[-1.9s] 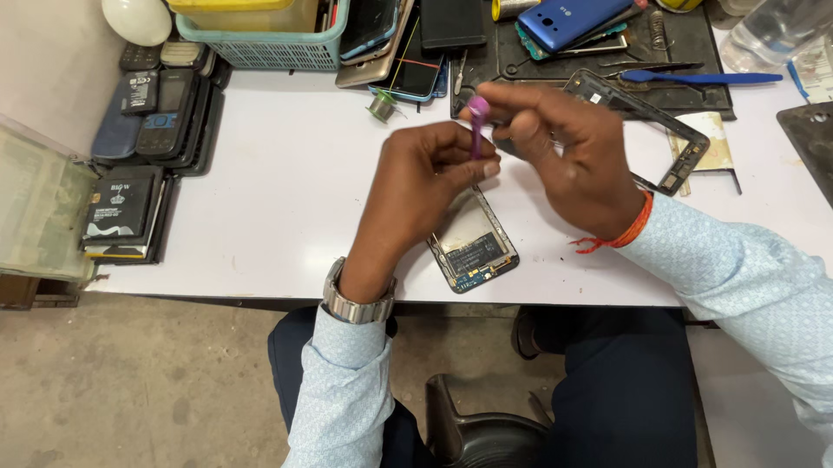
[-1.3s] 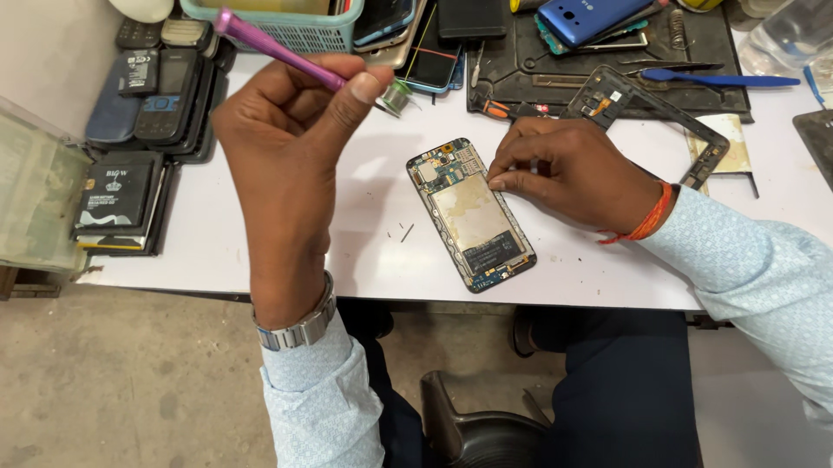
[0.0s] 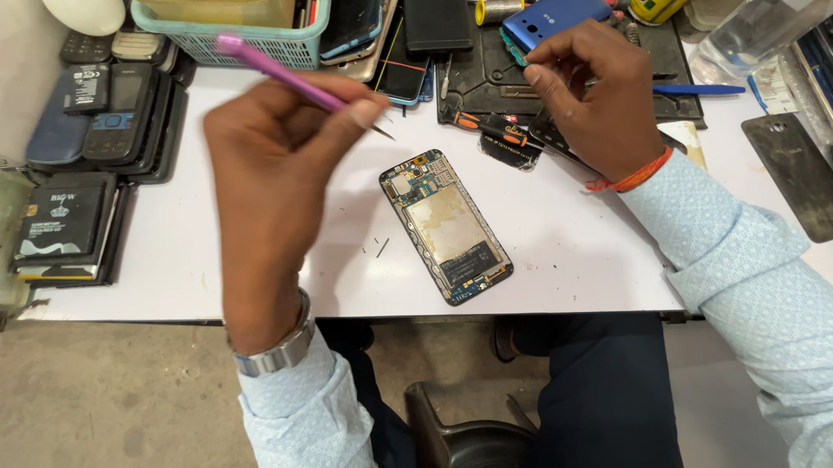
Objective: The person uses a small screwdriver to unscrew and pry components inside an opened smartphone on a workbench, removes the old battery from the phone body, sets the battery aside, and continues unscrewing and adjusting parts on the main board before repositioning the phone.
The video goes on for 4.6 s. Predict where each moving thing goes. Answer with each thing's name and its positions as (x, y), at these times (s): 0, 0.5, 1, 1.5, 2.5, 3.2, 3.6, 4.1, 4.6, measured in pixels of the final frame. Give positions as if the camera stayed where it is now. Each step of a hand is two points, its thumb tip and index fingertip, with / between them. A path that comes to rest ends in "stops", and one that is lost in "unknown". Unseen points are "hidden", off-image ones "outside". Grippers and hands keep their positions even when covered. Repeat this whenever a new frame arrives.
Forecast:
small purple screwdriver: (307, 90) (447, 110) (500, 106) (493, 118) (484, 157) (470, 165) (443, 193) (433, 219) (433, 227)
left hand: (363, 111)/(356, 90) (462, 130)/(457, 120) (401, 144)/(406, 114) (395, 147)/(395, 115) (367, 186)/(370, 142) (387, 168)/(383, 122) (379, 176)/(373, 141) (397, 197)/(399, 180) (394, 205)/(400, 185)
right hand: (531, 72)/(543, 66) (443, 98)/(445, 79) (507, 65)/(517, 70) (500, 96)/(501, 85) (491, 97)/(472, 115) (463, 123)/(450, 115) (443, 175)/(425, 145) (433, 219)/(413, 176) (431, 226)/(411, 182)

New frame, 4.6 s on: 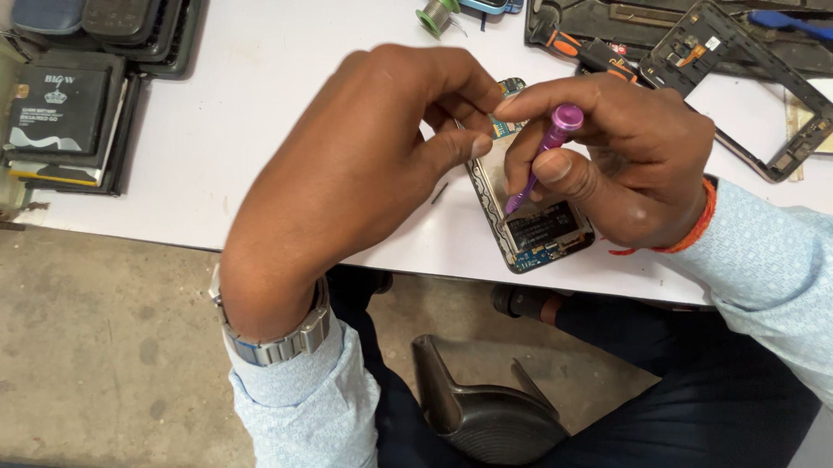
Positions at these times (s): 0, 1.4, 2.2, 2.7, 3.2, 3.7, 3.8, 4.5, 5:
small purple screwdriver: (536, 172) (551, 170) (545, 173) (537, 177) (526, 182) (511, 191) (508, 196) (571, 151) (619, 71)
left hand: (485, 135)/(498, 107) (545, 225)/(544, 196) (544, 228)/(502, 194) (529, 233)/(491, 196) (540, 233)/(506, 194) (542, 235)/(507, 203) (543, 240)/(506, 205) (514, 241)/(538, 205) (517, 248)/(513, 231)
right hand: (539, 168)/(511, 105) (551, 199)/(496, 114) (528, 216)/(522, 162) (542, 236)/(539, 173) (531, 204)/(536, 132) (529, 230)/(536, 165) (530, 245)/(538, 177) (577, 119)/(569, 97) (640, 13)/(633, 11)

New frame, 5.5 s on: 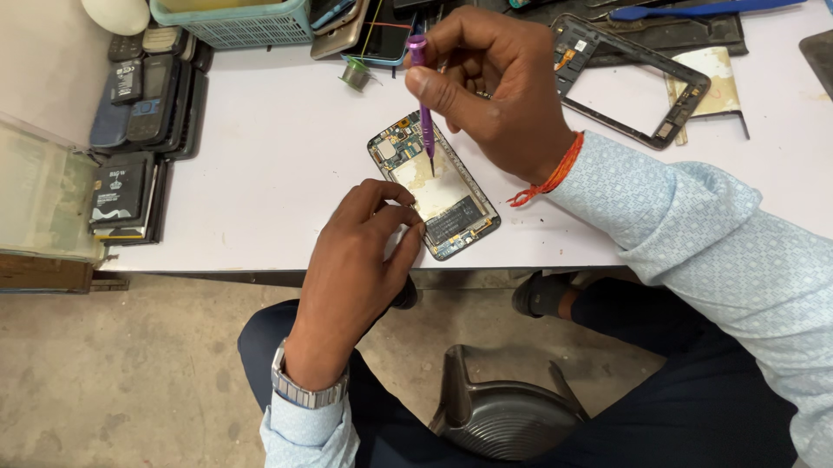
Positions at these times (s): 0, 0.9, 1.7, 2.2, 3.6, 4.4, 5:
small purple screwdriver: (424, 110) hidden outside outside (402, 155) (402, 161) (401, 163)
left hand: (417, 230)/(413, 222) (486, 26)/(464, 17) (540, 25)/(529, 19) (501, 15)/(499, 12) (356, 169)/(359, 170) stops

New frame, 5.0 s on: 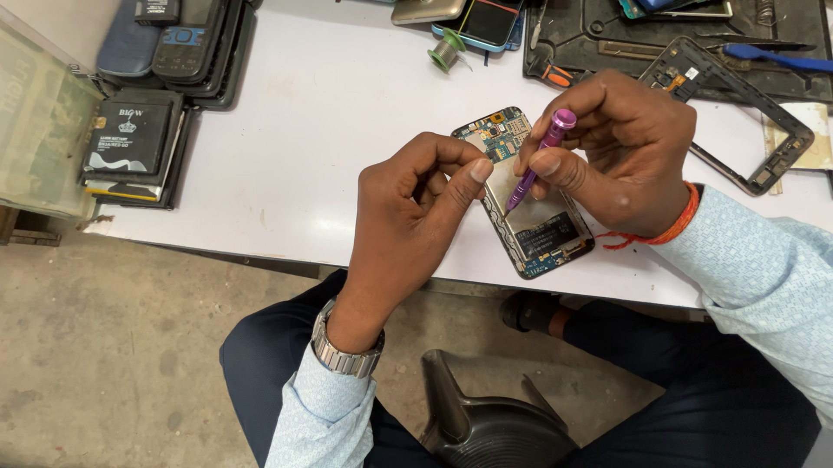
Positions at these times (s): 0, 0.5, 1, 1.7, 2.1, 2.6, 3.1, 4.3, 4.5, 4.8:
small purple screwdriver: (535, 166) (526, 175) (548, 181) (550, 181) (535, 186) (530, 177) (529, 186) (520, 189) (483, 152) (411, 109)
left hand: (489, 168)/(482, 167) (510, 216)/(512, 178) (530, 219)/(515, 201) (531, 219)/(511, 192) (528, 215)/(513, 201) (525, 214)/(513, 192) (528, 213)/(514, 187) (523, 214)/(504, 199) (509, 187)/(492, 175) (460, 134)/(442, 129)
right hand: (539, 154)/(548, 133) (525, 174)/(504, 122) (527, 206)/(529, 137) (518, 202)/(524, 144) (529, 191)/(522, 119) (539, 184)/(532, 119) (538, 183)/(528, 123) (540, 191)/(528, 145) (554, 119)/(551, 105) (499, 178)/(497, 159)

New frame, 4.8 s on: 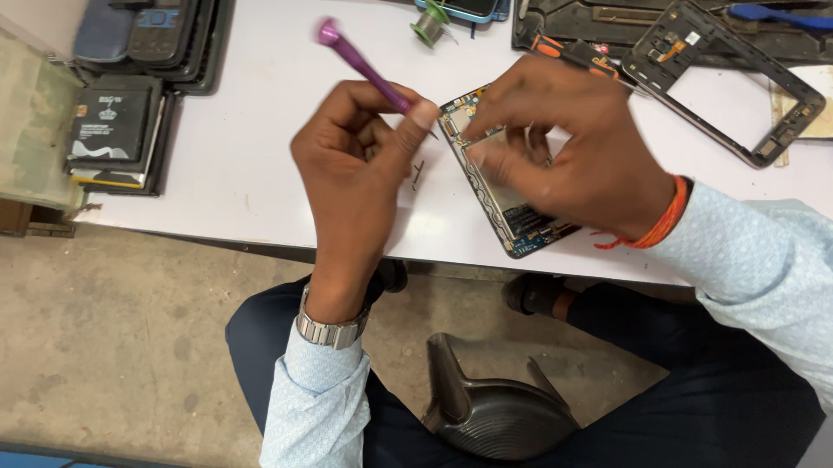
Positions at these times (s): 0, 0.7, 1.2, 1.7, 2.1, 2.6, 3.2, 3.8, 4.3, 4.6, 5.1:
small purple screwdriver: (381, 85) (355, 77) (358, 77) (356, 75) (390, 81) (461, 112) stops
left hand: (433, 109)/(417, 105) (408, 94)/(394, 98) (416, 93)/(399, 100) (415, 95)/(398, 100) (438, 114)/(427, 101) (484, 148)/(474, 132) stops
right hand: (477, 155)/(475, 135) (472, 140)/(487, 127) (608, 30)/(618, 19) (613, 34)/(621, 23) outside (500, 134)/(490, 75) (493, 108)/(488, 82) (491, 116)/(476, 86) (480, 128)/(479, 95) (476, 130)/(474, 92) (475, 128)/(472, 91)

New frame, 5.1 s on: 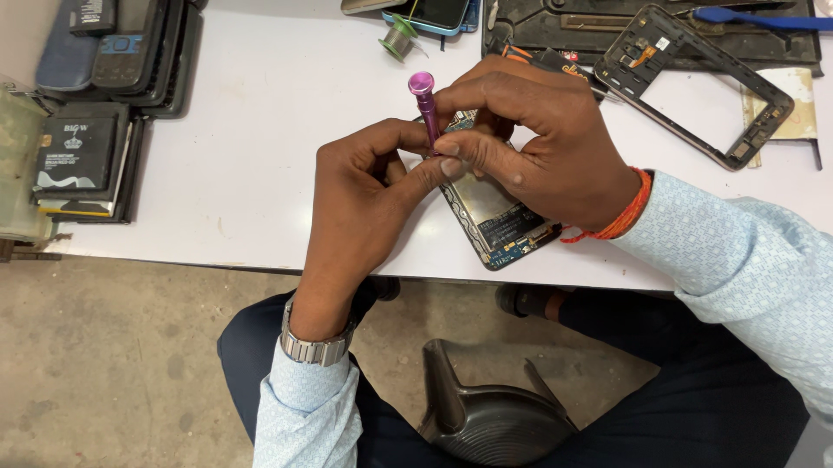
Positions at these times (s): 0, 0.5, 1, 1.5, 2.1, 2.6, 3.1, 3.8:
small purple screwdriver: (432, 130) (429, 128) (432, 130) (450, 141) (447, 140) (452, 137) (458, 130) (453, 140)
left hand: (458, 164)/(443, 150) (457, 163)/(445, 149) (454, 166)/(441, 153) (456, 173)/(458, 136) (464, 171)/(439, 151) (464, 170)/(447, 141) (456, 165)/(453, 126) (464, 171)/(449, 156)
right hand: (440, 146)/(434, 109) (437, 147)/(432, 110) (436, 156)/(434, 111) (443, 162)/(415, 79) (448, 132)/(444, 103) (459, 123)/(450, 76) (469, 121)/(454, 56) (442, 158)/(442, 90)

